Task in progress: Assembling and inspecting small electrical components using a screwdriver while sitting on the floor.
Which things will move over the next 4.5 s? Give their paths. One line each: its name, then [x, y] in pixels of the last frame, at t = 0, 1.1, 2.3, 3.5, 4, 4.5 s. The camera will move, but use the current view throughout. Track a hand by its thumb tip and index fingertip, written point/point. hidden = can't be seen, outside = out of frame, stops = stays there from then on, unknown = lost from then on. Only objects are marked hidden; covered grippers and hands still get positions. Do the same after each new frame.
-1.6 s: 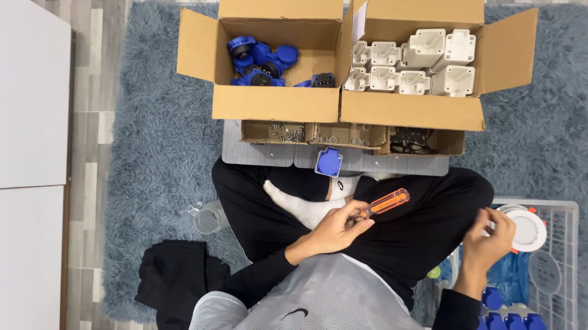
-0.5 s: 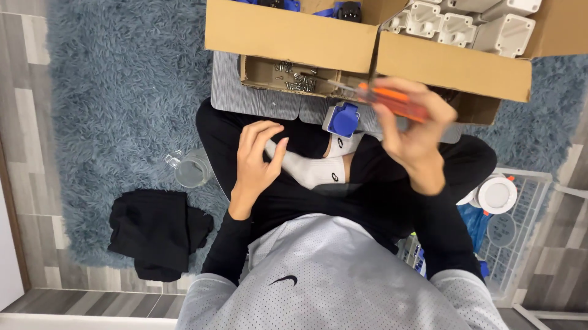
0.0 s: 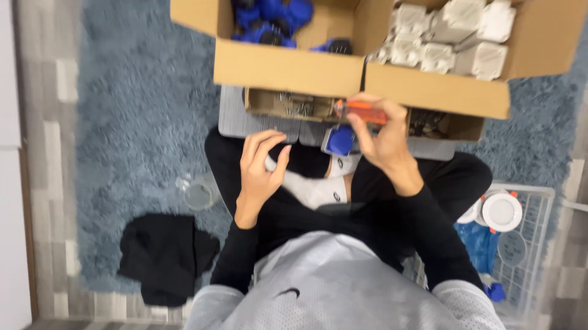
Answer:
orange-handled screwdriver: [347, 108] [403, 131] [429, 145] [382, 158] [382, 165] [376, 161]
small metal screw: hidden [304, 113] [356, 153] hidden hidden hidden
left hand: [289, 145]/[286, 137] [295, 112]/[298, 111] [337, 170]/[338, 144] [342, 153]/[338, 136] stops
right hand: [343, 115]/[367, 105] [423, 136]/[458, 132] [438, 140]/[500, 122] [373, 152]/[399, 133] [389, 170]/[387, 149] [367, 165]/[373, 137]

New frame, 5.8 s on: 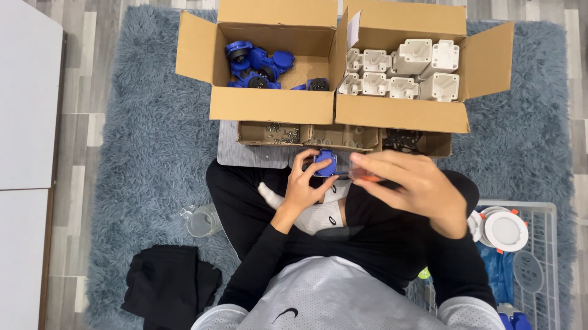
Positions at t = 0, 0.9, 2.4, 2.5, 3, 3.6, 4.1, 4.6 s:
right hand: [361, 180]/[354, 156] [357, 176]/[353, 154] [370, 188]/[344, 155] [365, 187]/[341, 158] [346, 185]/[338, 153] [344, 167]/[350, 154] [354, 181]/[344, 161] [363, 187]/[342, 160]

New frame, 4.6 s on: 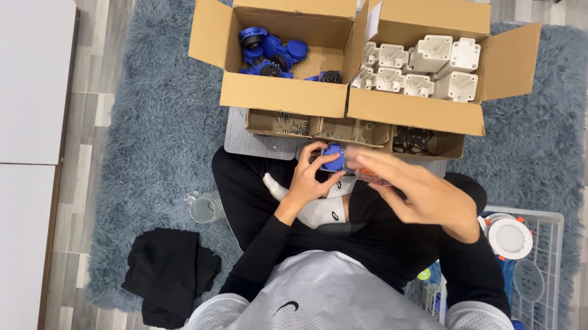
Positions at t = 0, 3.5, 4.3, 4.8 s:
orange-handled screwdriver: [363, 174] hidden [383, 157] [348, 138]
left hand: [343, 173]/[338, 154] [347, 175]/[343, 155] [347, 175]/[338, 155] [321, 164]/[315, 150]

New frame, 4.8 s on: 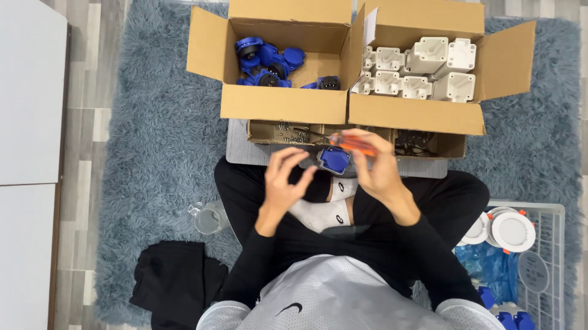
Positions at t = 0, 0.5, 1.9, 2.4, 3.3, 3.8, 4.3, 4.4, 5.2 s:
orange-handled screwdriver: [340, 140] [348, 140] [383, 148] [357, 167] [305, 139] [329, 129] [337, 133] [342, 143] [336, 139]
blue-capped white socket: [334, 160] [334, 160] [334, 160] [334, 160] [336, 138] [336, 135] [336, 140] stops
left hand: [315, 166]/[308, 153] [297, 136]/[292, 124] [288, 138]/[290, 132] [347, 182]/[348, 163] [308, 144]/[278, 127] [343, 140]/[331, 116] [348, 138]/[350, 113] [342, 138]/[352, 115] [339, 138]/[344, 112]
right hand: [352, 146]/[360, 134] [370, 148]/[376, 135] [431, 154]/[442, 138] [352, 170]/[372, 142] [332, 154]/[337, 144] [337, 148]/[338, 139] [336, 149]/[338, 142] stops

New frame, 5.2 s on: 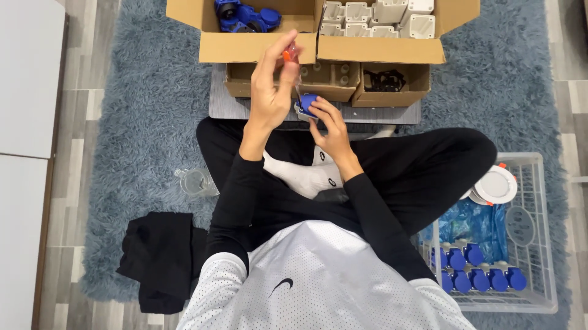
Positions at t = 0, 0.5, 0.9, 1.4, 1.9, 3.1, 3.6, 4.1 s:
orange-handled screwdriver: [293, 64] [293, 71] [291, 77] [288, 73] [293, 72] [295, 64] stops
left hand: [295, 63]/[295, 35] [294, 61]/[294, 35] [290, 59]/[290, 33] [282, 54]/[288, 27] [289, 53]/[296, 29] [314, 60]/[303, 29] [305, 58]/[301, 29] [304, 59]/[302, 34]

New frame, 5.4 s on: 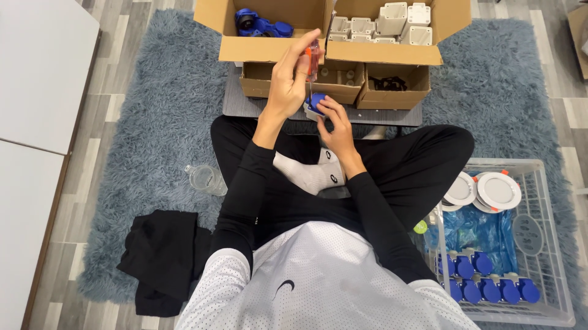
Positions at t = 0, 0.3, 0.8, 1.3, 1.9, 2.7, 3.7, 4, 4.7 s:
orange-handled screwdriver: [312, 69] [311, 70] [308, 68] [237, 52] [252, 67] [234, 98] [257, 110] [254, 103] [257, 96]
small metal screw: hidden hidden hidden hidden hidden [303, 87] [322, 122] [309, 123] [297, 124]
left hand: [314, 57]/[319, 34] [315, 58]/[319, 35] [313, 78]/[310, 30] [249, 54]/[206, 30] [262, 70]/[239, 55] [232, 95]/[182, 95] [258, 108]/[203, 91] [259, 101]/[202, 76] [269, 102]/[229, 66]
right hand: [319, 117]/[317, 106] [318, 117]/[317, 107] [317, 119]/[316, 108] [317, 119]/[316, 108] [317, 118]/[316, 108] [320, 112]/[322, 97] [320, 127]/[321, 119] [308, 137]/[308, 120] [320, 126]/[310, 107]

